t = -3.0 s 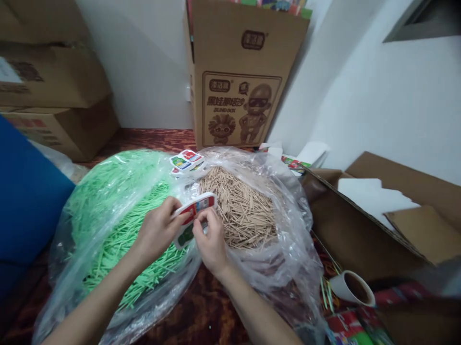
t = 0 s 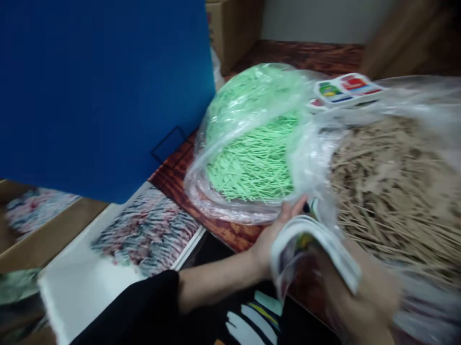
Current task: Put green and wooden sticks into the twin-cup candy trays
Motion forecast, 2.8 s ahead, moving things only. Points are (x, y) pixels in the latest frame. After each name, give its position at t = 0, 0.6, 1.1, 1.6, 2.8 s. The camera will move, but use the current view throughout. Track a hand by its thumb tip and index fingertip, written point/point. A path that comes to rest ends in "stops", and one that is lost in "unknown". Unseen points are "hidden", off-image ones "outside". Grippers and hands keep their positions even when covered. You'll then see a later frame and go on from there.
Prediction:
stack of twin-bottle printed candy packs: (313, 249) (308, 251) (299, 274) (343, 234) (312, 276)
left hand: (289, 200)/(320, 210) (274, 196)/(301, 212) (295, 187)/(341, 206) (288, 192)/(288, 178) (264, 220)/(264, 216)

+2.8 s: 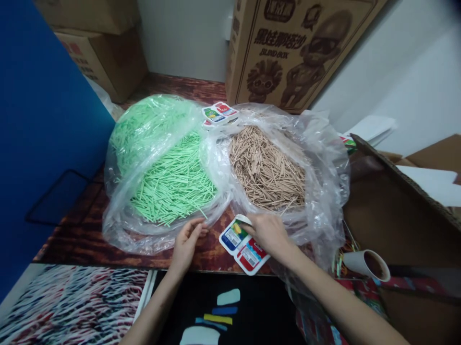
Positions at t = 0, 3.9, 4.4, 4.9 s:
stack of twin-bottle printed candy packs: (246, 244) (223, 215) (236, 215) (256, 196)
left hand: (202, 224)/(203, 220) (213, 175)/(231, 170) unknown
right hand: (245, 226)/(251, 227) (235, 229)/(236, 230) (250, 213)/(254, 219) (262, 185)/(265, 195)

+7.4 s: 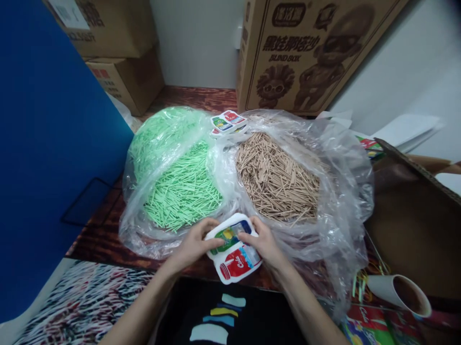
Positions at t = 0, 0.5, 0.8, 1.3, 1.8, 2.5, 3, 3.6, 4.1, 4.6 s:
stack of twin-bottle printed candy packs: (233, 248) (235, 239) (225, 220) (232, 237) (230, 246) (228, 250) (234, 252) (233, 255) (234, 260) (219, 241)
left hand: (225, 243)/(225, 234) (228, 242)/(228, 239) (229, 237)/(229, 227) (229, 253)/(227, 238) (206, 248)/(205, 256) (199, 236)/(202, 236) (205, 250)/(208, 254) (222, 243)/(218, 235) (227, 253)/(218, 248) (205, 232)/(205, 227)
right hand: (239, 233)/(244, 227) (235, 234)/(235, 226) (232, 222)/(230, 225) (232, 231)/(232, 223) (235, 239)/(235, 228) (216, 229)/(215, 233) (203, 235)/(202, 234) (229, 216)/(219, 216) (246, 238)/(237, 229) (232, 224)/(222, 215)

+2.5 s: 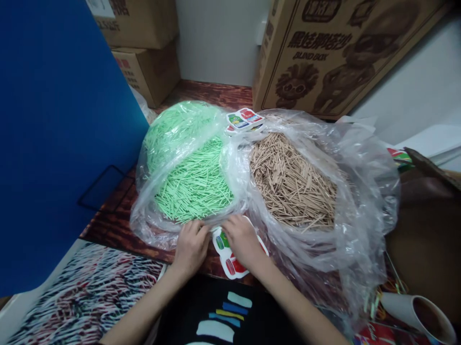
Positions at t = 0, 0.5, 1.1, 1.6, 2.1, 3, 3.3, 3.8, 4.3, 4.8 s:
stack of twin-bottle printed candy packs: (236, 249) (242, 252) (242, 255) (241, 260) (227, 239) (232, 242) (230, 241) (229, 239) (225, 240) (224, 241)
small bunch of green sticks: hidden hidden hidden hidden hidden hidden hidden (223, 157) (248, 205) (244, 229)
left hand: (208, 233)/(211, 233) (213, 247)/(216, 251) (230, 242)/(227, 233) (236, 252)/(227, 246) (214, 228)/(214, 224) (213, 221)/(214, 228) (211, 221)/(215, 219) (207, 223)/(211, 222) (203, 222)/(205, 227) (204, 224)/(206, 228)
right hand: (225, 227)/(224, 231) (212, 231)/(211, 231) (241, 215)/(231, 214) (256, 239)/(247, 229) (241, 223)/(232, 213) (197, 186)/(200, 182) (201, 177)/(200, 176) (221, 151)/(221, 154) (240, 205)/(238, 202) (236, 232)/(230, 230)

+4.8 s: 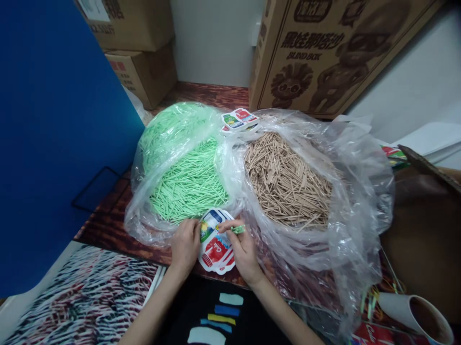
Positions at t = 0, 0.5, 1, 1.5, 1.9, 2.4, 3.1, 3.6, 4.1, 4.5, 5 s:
stack of twin-bottle printed candy packs: (218, 241) (218, 242) (215, 242) (213, 242) (217, 243) (217, 241) (230, 248) (212, 251) stops
single twin-bottle printed candy pack: hidden hidden hidden hidden hidden (215, 242) (217, 243) (202, 247) (199, 254) (205, 254) (229, 251)
small bunch of green sticks: (237, 229) (234, 211) (231, 196) (232, 228) (231, 233) (233, 231) (242, 232) (241, 204) (241, 202) (241, 200) (242, 198)
left hand: (198, 224)/(201, 228) (200, 224)/(201, 227) (200, 225)/(200, 232) (200, 225)/(202, 227) (206, 225)/(205, 229) (200, 223)/(204, 224) (210, 224)/(215, 227) (200, 225)/(206, 226) (194, 231)/(197, 231) (195, 229)/(200, 229) (222, 223)/(224, 227)
right hand: (229, 232)/(223, 230) (221, 196)/(218, 201) (225, 195)/(226, 198) (225, 227)/(221, 230) (226, 231)/(219, 233) (227, 230)/(220, 233) (235, 229)/(227, 231) (234, 205)/(232, 210) (200, 191)/(194, 193) (203, 182)/(201, 183) (240, 191)/(241, 192)

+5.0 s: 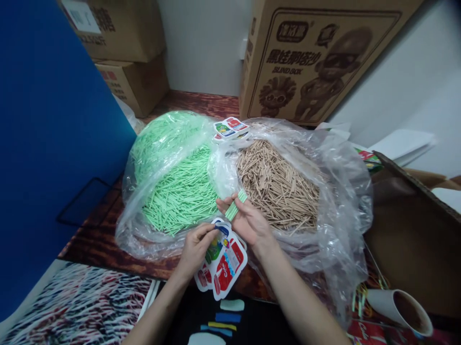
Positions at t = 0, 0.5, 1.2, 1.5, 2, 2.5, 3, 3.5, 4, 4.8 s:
single twin-bottle printed candy pack: (225, 259) (227, 260) (229, 255) (229, 254) (231, 242) (232, 238) (232, 249) (231, 246) (239, 247) (240, 265)
small bunch of green sticks: (236, 205) (241, 215) (237, 207) (232, 212) hidden hidden hidden hidden hidden hidden
left hand: (217, 231)/(220, 234) (220, 230)/(223, 230) (218, 224)/(223, 228) (219, 224)/(224, 225) (220, 224)/(222, 214) (227, 236)/(229, 235) (237, 250)/(229, 252) (231, 240)/(229, 240) (239, 241)/(233, 248) (244, 253)/(241, 261)
right hand: (234, 199)/(235, 199) (239, 209)/(238, 211) (239, 198)/(239, 201) (227, 213)/(224, 212) (233, 229)/(224, 230) (239, 234)/(233, 236) (237, 234)/(232, 238) (236, 231)/(247, 245) (263, 224)/(261, 231) (297, 205)/(294, 206)

